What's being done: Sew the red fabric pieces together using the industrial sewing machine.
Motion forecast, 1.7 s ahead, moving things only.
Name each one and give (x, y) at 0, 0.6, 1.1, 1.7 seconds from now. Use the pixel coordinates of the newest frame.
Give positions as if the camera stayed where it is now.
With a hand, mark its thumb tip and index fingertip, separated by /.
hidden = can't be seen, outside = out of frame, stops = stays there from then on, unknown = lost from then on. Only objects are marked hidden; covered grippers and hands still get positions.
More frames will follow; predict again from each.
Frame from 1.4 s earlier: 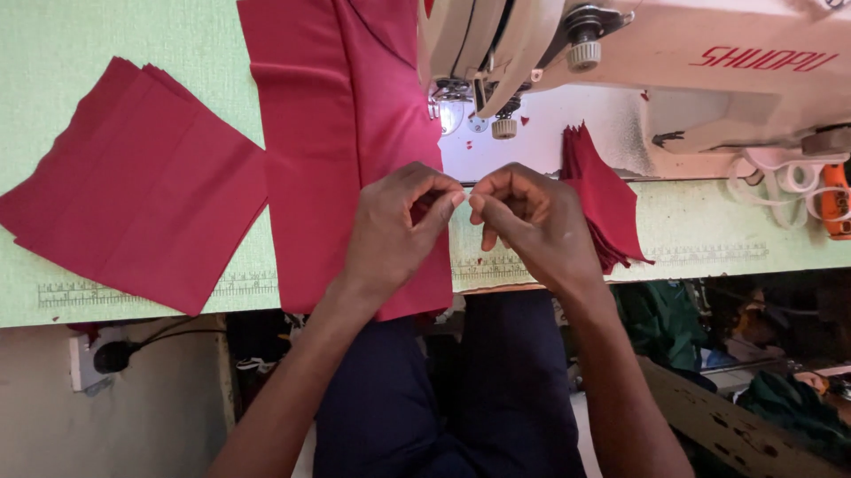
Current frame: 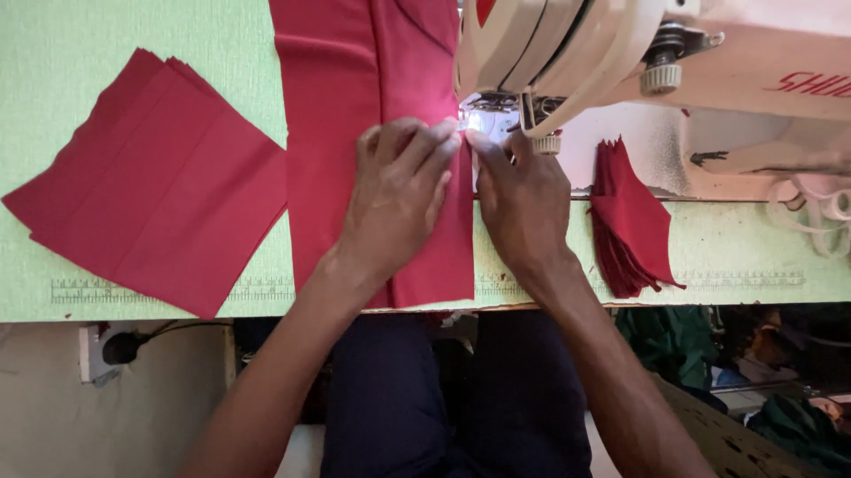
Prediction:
long red fabric panel: (376, 139) (397, 105) stops
bunch of small red fabric pieces: (630, 226) (633, 209) (618, 210) (627, 223)
left hand: (451, 173)/(461, 140) (499, 201)/(502, 172) (590, 232)/(581, 228) (505, 224)/(511, 219)
right hand: (486, 158)/(470, 137) (618, 223)/(636, 212) (609, 229)/(611, 229) (510, 279)/(514, 266)

